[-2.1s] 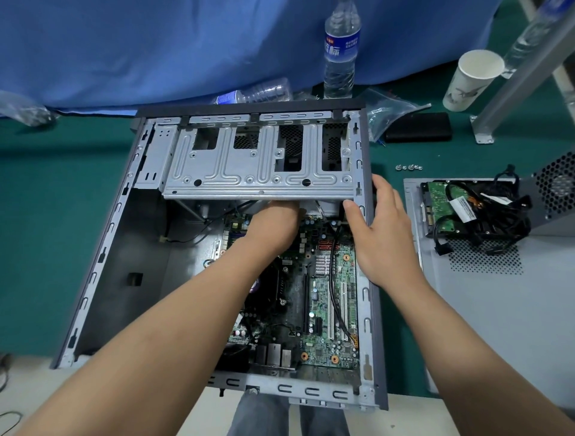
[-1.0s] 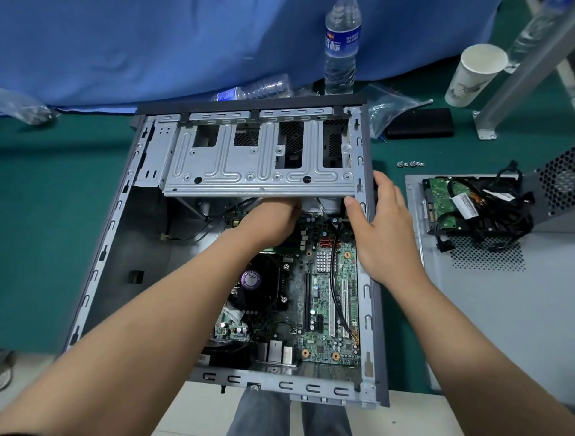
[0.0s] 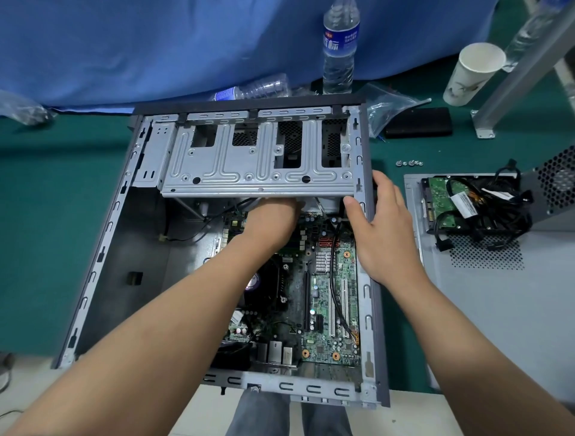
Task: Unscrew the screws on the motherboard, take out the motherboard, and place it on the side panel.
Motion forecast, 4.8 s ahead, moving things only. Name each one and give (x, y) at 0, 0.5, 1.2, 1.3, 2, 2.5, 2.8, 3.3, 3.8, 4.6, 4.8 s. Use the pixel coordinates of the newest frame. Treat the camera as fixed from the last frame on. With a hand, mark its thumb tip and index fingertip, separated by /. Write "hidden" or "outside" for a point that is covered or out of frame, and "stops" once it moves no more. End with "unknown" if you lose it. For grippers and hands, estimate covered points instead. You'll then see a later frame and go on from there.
slim silver screwdriver: hidden hidden hidden hidden hidden hidden hidden hidden (297, 212) (322, 218) (325, 220)
left hand: (297, 201)/(295, 196) (296, 203)/(291, 203) (297, 199)/(294, 198) (299, 200)/(294, 197) (296, 206)/(288, 207) (296, 206)/(287, 211) (297, 212)/(297, 212) (302, 215)/(313, 212) (299, 212)/(306, 206) (320, 221)/(336, 206) (322, 222)/(337, 206)
right hand: (348, 194)/(369, 165) (349, 195)/(368, 166) (349, 195)/(367, 166) (349, 195)/(367, 166) (349, 194)/(368, 165) (349, 195)/(368, 165) (348, 194)/(368, 166) (348, 195)/(368, 166) (348, 195)/(371, 164) (329, 202)/(323, 204) (330, 202)/(328, 208)

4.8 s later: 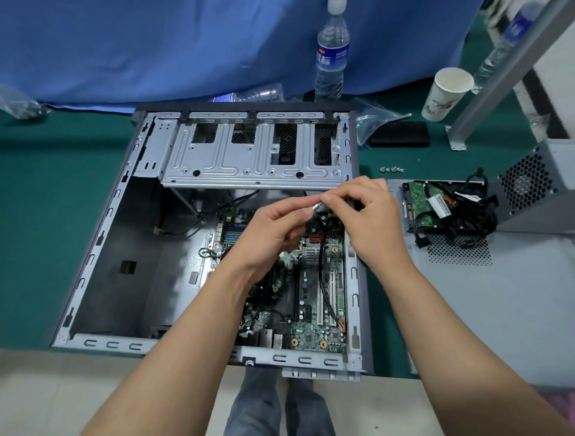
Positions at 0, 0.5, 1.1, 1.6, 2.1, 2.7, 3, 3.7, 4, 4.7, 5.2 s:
slim silver screwdriver: (317, 208) (313, 220) (312, 219) (300, 231) (330, 217) (415, 277) (410, 276) (407, 273) (407, 273) hidden hidden
small silver screw: (323, 202) (381, 235) (375, 219) hidden hidden hidden hidden hidden hidden hidden hidden
left hand: (314, 211)/(327, 197) (310, 220)/(321, 212) (307, 219)/(318, 210) (302, 226)/(308, 223) (335, 202)/(336, 204) (368, 245)/(374, 232) (367, 243)/(372, 231) (239, 240)/(238, 234) (227, 235)/(219, 219) (220, 227)/(221, 210) (221, 227)/(220, 212)
right hand: (322, 193)/(320, 198) (385, 237)/(381, 232) (385, 224)/(379, 216) (380, 192)/(377, 186) (323, 218)/(324, 215) (416, 279)/(415, 277) (417, 274)/(411, 268) (260, 239)/(255, 233) (239, 215)/(241, 210) (237, 208)/(242, 208) (240, 205)/(243, 208)

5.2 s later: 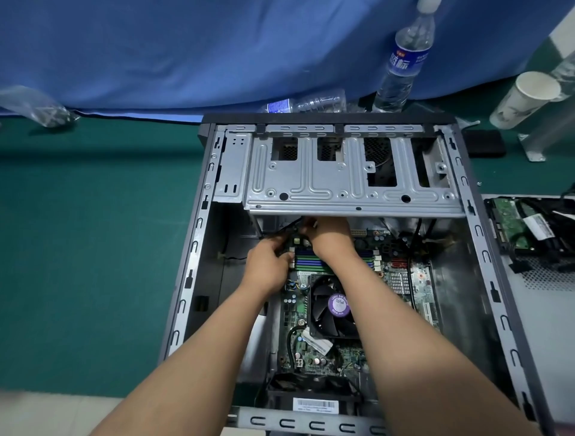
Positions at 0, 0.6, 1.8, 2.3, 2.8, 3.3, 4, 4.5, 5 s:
thin coiled fan wire: (291, 286) (291, 286) (291, 286) (291, 286) (291, 286) (291, 286) (287, 298) (289, 285) (290, 291)
left hand: (291, 251)/(285, 232) (291, 251)/(287, 231) (290, 251)/(287, 233) (289, 250)/(285, 233) (290, 250)/(285, 231) (290, 251)/(283, 236) (278, 312)/(283, 297) (277, 286)/(289, 281) (284, 289)/(281, 297)
right hand: (307, 225)/(308, 227) (307, 221)/(309, 223) (310, 226)/(309, 225) (313, 216)/(318, 218) (326, 221)/(328, 220) (316, 225)/(305, 219) (313, 349)/(306, 257) (311, 343)/(303, 257) (310, 342)/(303, 257)

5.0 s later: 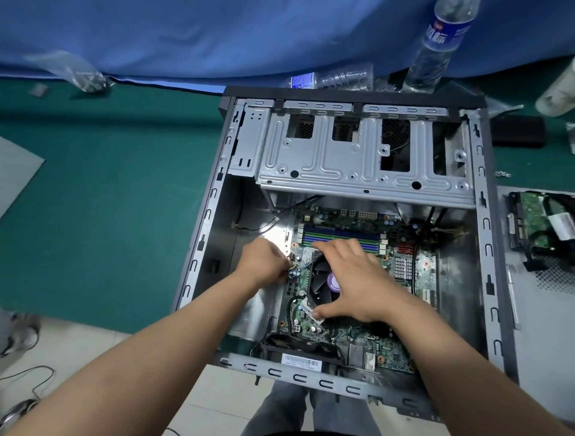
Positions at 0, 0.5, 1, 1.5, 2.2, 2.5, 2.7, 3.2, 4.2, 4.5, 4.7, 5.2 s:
left hand: (290, 262)/(286, 268) (280, 253)/(281, 264) (283, 253)/(283, 264) (283, 252)/(284, 260) (286, 265)/(278, 262) (286, 272)/(285, 281) (283, 268)/(288, 279) (340, 291)/(341, 241) (355, 316)/(363, 243) stops
right hand: (307, 311)/(309, 234) (306, 312)/(310, 234) (306, 311)/(310, 234) (305, 311)/(310, 235) (306, 314)/(310, 236) (307, 314)/(312, 235) (309, 282)/(320, 231) (380, 307)/(378, 323) (376, 332)/(375, 333) (380, 329)/(378, 325) (381, 328)/(379, 327) (382, 327)/(384, 336)

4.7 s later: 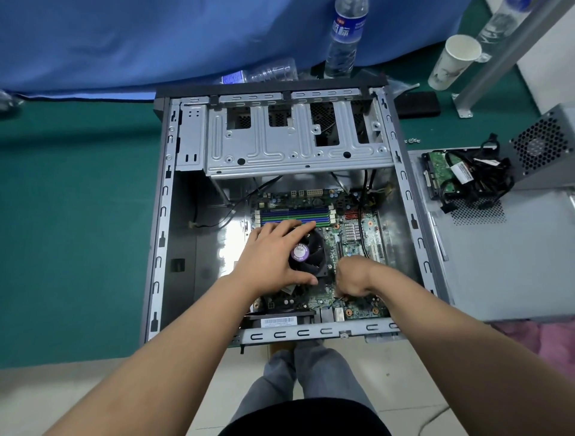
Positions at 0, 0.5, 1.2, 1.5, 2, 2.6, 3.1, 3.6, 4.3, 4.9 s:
black cable with orange connector: (361, 233) (361, 233) (361, 233) (361, 233) (361, 233) (369, 259) (364, 269) (371, 265) (377, 270) (379, 274)
left hand: (319, 278)/(314, 216) (319, 278)/(314, 216) (320, 279)/(315, 217) (320, 279)/(315, 217) (320, 278)/(314, 216) (367, 266)/(381, 248) (371, 272)/(371, 260) (370, 256)/(372, 256) (389, 259)/(382, 257) (383, 265)/(384, 274)
right hand: (344, 286)/(343, 287) (345, 285)/(348, 292) (350, 298)/(353, 299) (347, 309)/(358, 304) (363, 252)/(349, 238) (402, 207)/(413, 183) (445, 230)/(433, 221) (348, 299)/(355, 266) (342, 301)/(338, 311) (346, 299)/(349, 305)

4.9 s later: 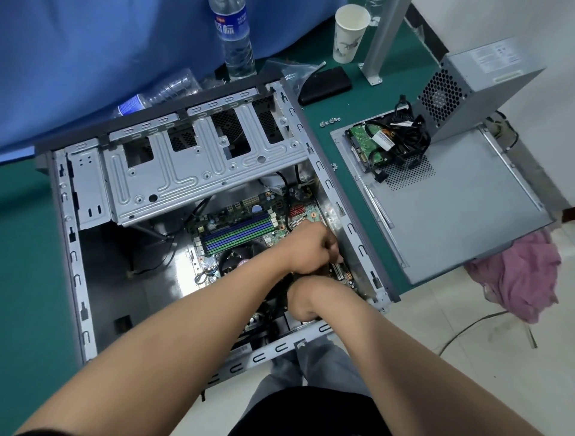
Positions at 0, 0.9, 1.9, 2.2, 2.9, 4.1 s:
black cable with orange connector: (331, 263) (306, 250) (267, 206) (264, 196) (282, 105) (226, 85)
left hand: (332, 254)/(334, 263) (300, 239)/(301, 244) (265, 214)/(268, 204) (257, 208)/(259, 200) (260, 132)/(262, 122) (180, 106)/(188, 110)
right hand: (306, 299)/(308, 306) (316, 289)/(310, 256) (282, 196)/(264, 203) (286, 185)/(271, 192) (273, 168)/(276, 157) (287, 179)/(290, 165)

